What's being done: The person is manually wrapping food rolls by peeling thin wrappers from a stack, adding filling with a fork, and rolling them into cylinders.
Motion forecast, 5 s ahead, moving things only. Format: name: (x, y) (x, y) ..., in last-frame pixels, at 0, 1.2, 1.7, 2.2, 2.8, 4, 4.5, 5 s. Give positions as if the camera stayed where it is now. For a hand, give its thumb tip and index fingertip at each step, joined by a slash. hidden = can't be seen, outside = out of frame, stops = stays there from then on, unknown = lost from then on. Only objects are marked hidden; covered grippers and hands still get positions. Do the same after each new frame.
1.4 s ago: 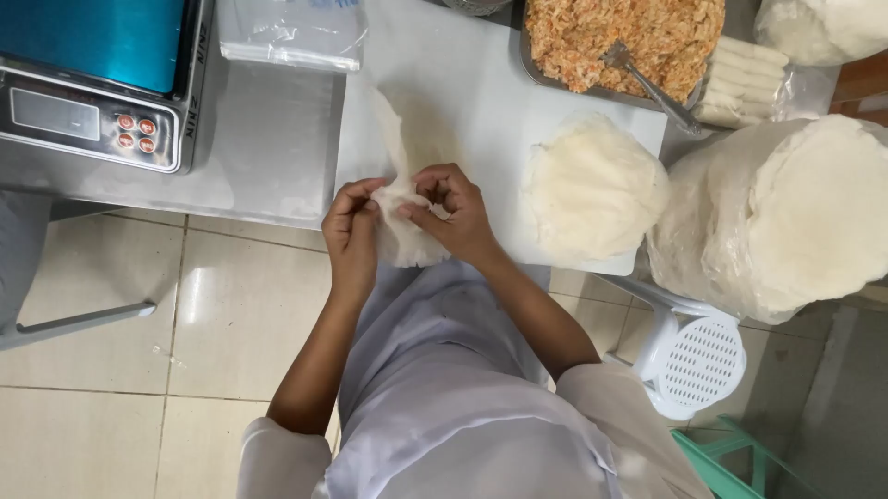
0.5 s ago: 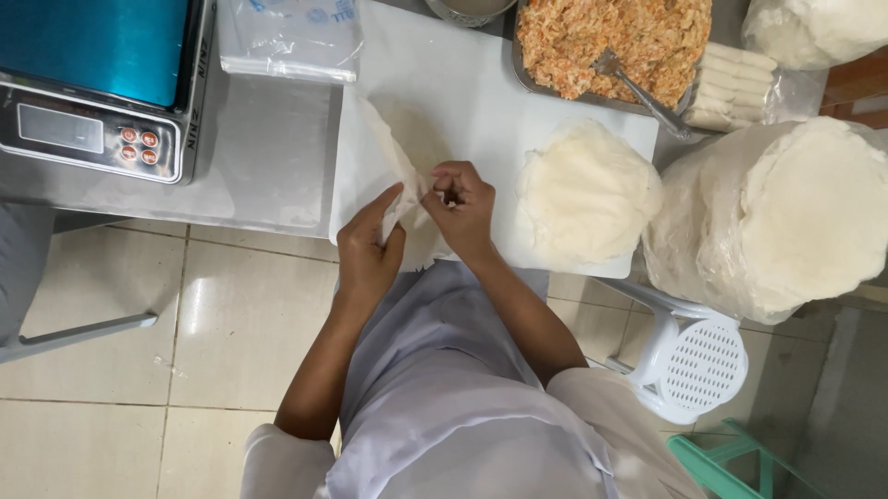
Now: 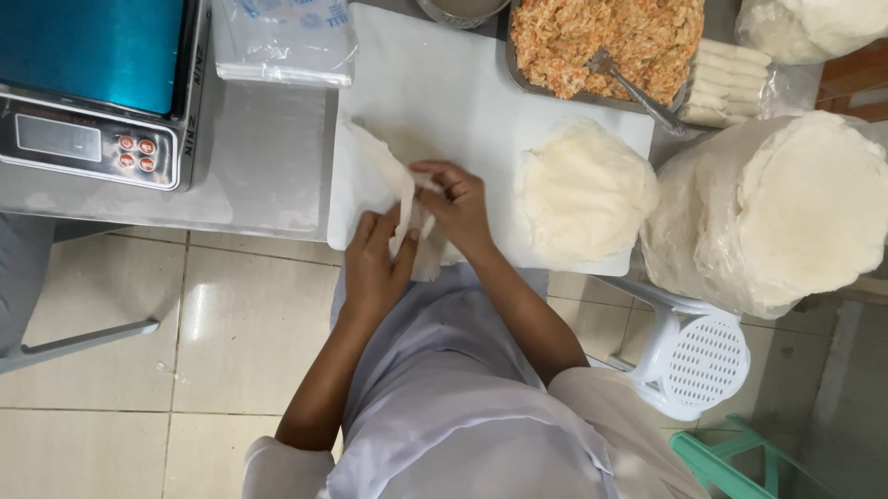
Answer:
thin round wrapper: (408, 194) (404, 200) (408, 194) (408, 204) (431, 214) (447, 226) (439, 227) (430, 217)
left hand: (409, 230)/(402, 205) (405, 209)/(391, 182) (361, 189)/(368, 187) (330, 198)/(350, 193) (365, 177)/(377, 162) (420, 206)/(420, 185) (420, 208)/(419, 194) (391, 193)/(408, 181)
right hand: (419, 192)/(414, 167) (423, 185)/(409, 183) (462, 161)/(452, 167) (465, 152)/(458, 161) (493, 185)/(478, 193) (466, 194)/(460, 197) (465, 209)/(459, 209) (464, 197)/(460, 197)

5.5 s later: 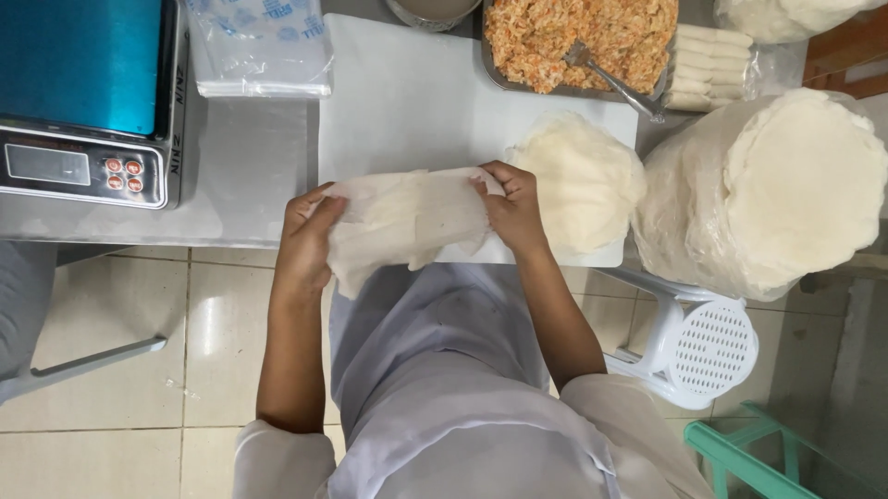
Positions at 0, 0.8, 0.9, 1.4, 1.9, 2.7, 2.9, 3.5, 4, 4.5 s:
thin round wrapper: (402, 222) (379, 209) (374, 207) (369, 201) (405, 224) (393, 198) (383, 198) (361, 191) (363, 182) (439, 251)
thin round wrapper: hidden hidden hidden hidden hidden (480, 231) (474, 225) (496, 215) (563, 187) (574, 183)
left hand: (340, 198)/(349, 193) (340, 149)/(345, 134) (336, 144)/(313, 105) (417, 265)/(416, 254) (377, 201)/(391, 196) (294, 160)/(308, 156) (281, 152)/(294, 151) (265, 145)/(272, 140) (314, 172)/(298, 150) (355, 238)/(337, 196)
right hand: (474, 175)/(467, 182) (457, 175)/(461, 137) (418, 199)/(432, 151) (424, 220)/(413, 216) (430, 247)/(399, 207) (470, 202)/(476, 218) (488, 178)/(487, 202) (495, 183)/(497, 181) (566, 170)/(592, 142) (505, 229)/(499, 203)

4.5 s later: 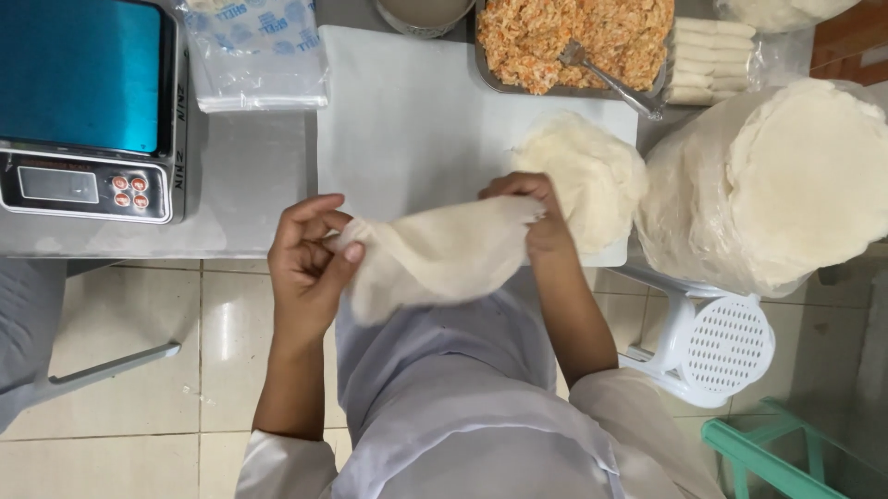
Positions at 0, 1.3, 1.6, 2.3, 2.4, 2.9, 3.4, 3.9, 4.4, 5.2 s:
thin round wrapper: (437, 255) (418, 193) (422, 189) (441, 190) (433, 198) (419, 226) (435, 217) (414, 233) (421, 230) (424, 243)
left hand: (353, 245)/(334, 204) (346, 208)/(350, 206) (367, 206)/(371, 198) (399, 210)/(406, 206) (372, 202)/(379, 198) (348, 214)/(358, 214) (398, 249)/(401, 243) (390, 218)/(383, 196) (373, 215)/(378, 209) (382, 223)/(388, 211)
right hand: (504, 231)/(497, 205) (409, 268)/(403, 250) (378, 231)/(379, 204) (406, 216)/(410, 226) (413, 217)/(420, 224) (422, 204)/(429, 215) (446, 208)/(427, 168) (419, 235)/(406, 229) (462, 212)/(454, 214) (463, 205)/(450, 212)

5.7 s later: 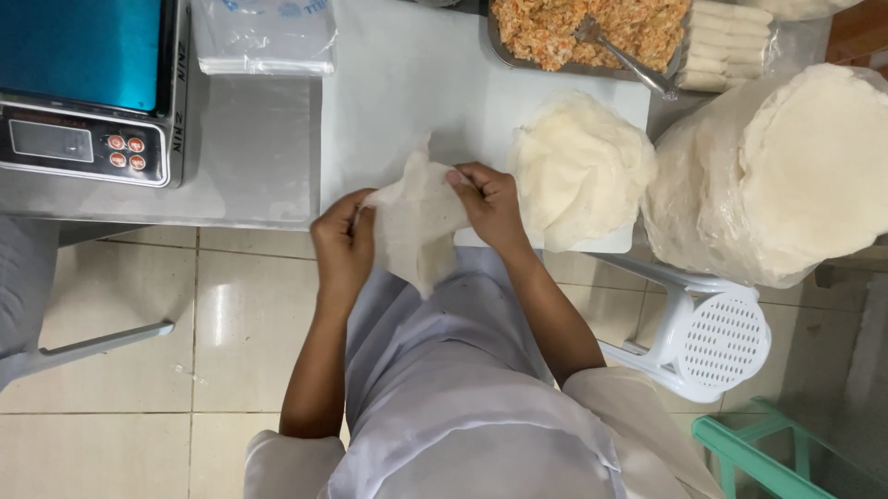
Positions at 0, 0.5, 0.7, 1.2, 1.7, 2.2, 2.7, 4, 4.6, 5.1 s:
thin round wrapper: (416, 218) (417, 215) (423, 213) (413, 203) (411, 220) (388, 207) (395, 196) (416, 187) (428, 191) (429, 184)
left hand: (366, 207)/(378, 194) (368, 187)/(380, 174) (393, 184)/(410, 181) (376, 194)/(377, 176) (388, 174)/(400, 170) (346, 169)/(365, 187) (350, 146)/(375, 146) (346, 153)/(367, 148) (383, 164)/(398, 163) (381, 167)/(401, 161)
right hand: (454, 175)/(445, 176) (477, 178)/(461, 183) (443, 213)/(432, 182) (441, 178)/(443, 186) (408, 214)/(412, 202) (410, 199)/(417, 188) (453, 183)/(445, 182) (468, 152)/(472, 170) (472, 165)/(462, 173) (473, 144)/(463, 153)

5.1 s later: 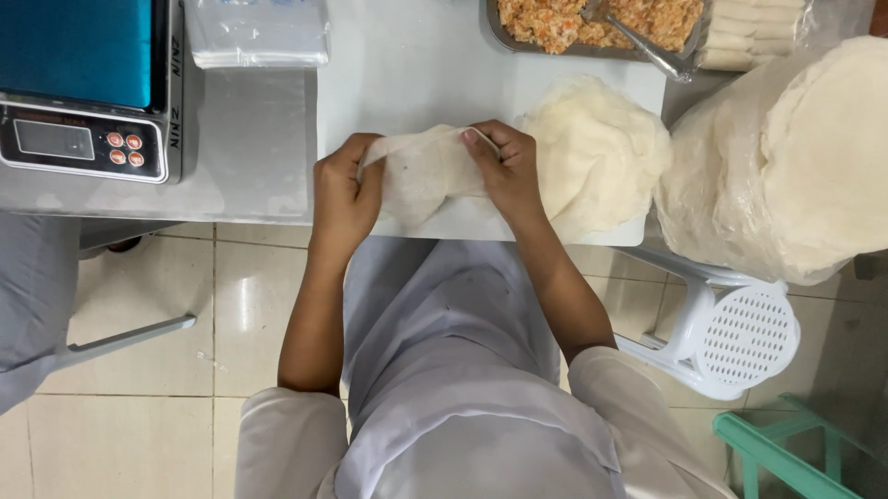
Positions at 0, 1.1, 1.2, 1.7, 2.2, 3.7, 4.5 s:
thin round wrapper: (423, 173) (435, 175) (434, 179) (353, 163) (441, 203) (391, 117) (391, 117)
thin round wrapper: hidden hidden hidden (598, 155) (584, 142) stops
left hand: (372, 156)/(392, 149) (394, 162)/(397, 146) (398, 155)/(400, 141) (290, 114)/(309, 126) (393, 169)/(409, 147) (390, 210)/(384, 205) (425, 168)/(382, 100)
right hand: (468, 130)/(458, 140) (458, 131)/(468, 139) (438, 152)/(445, 151) (663, 119)/(659, 122) (456, 180)/(468, 168) outside (525, 19)/(540, 9)

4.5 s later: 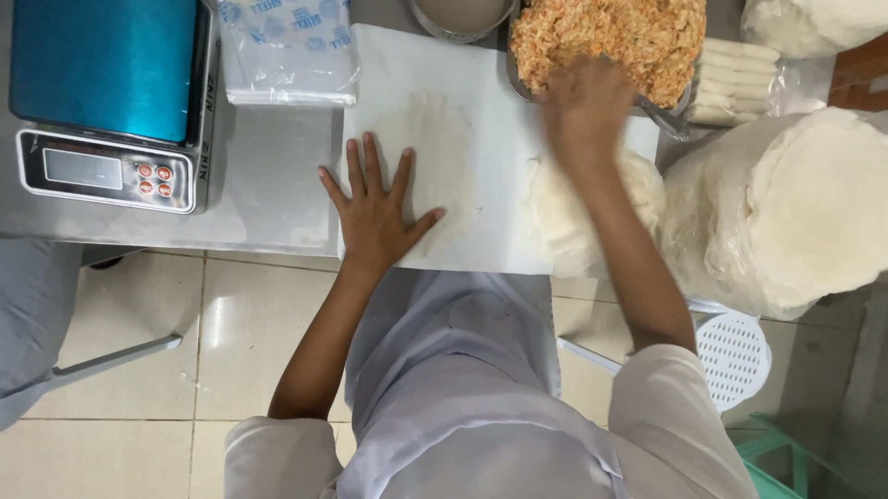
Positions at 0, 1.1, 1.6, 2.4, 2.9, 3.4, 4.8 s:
metal fork: (658, 115) (636, 74) (661, 55) (630, 37) (644, 42) (484, 218) (631, 98)
left hand: (446, 210)/(409, 147) (446, 206)/(410, 145) (447, 207)/(411, 145) (445, 205)/(410, 145) (446, 207)/(410, 147) (421, 264)/(407, 241) (401, 209)/(401, 188)
right hand: (544, 82)/(559, 75) (637, 75)/(638, 84) (667, 50)/(664, 94) (642, 36)/(674, 76) (656, 34)/(692, 73) (488, 218)/(501, 218) (598, 85)/(607, 98)

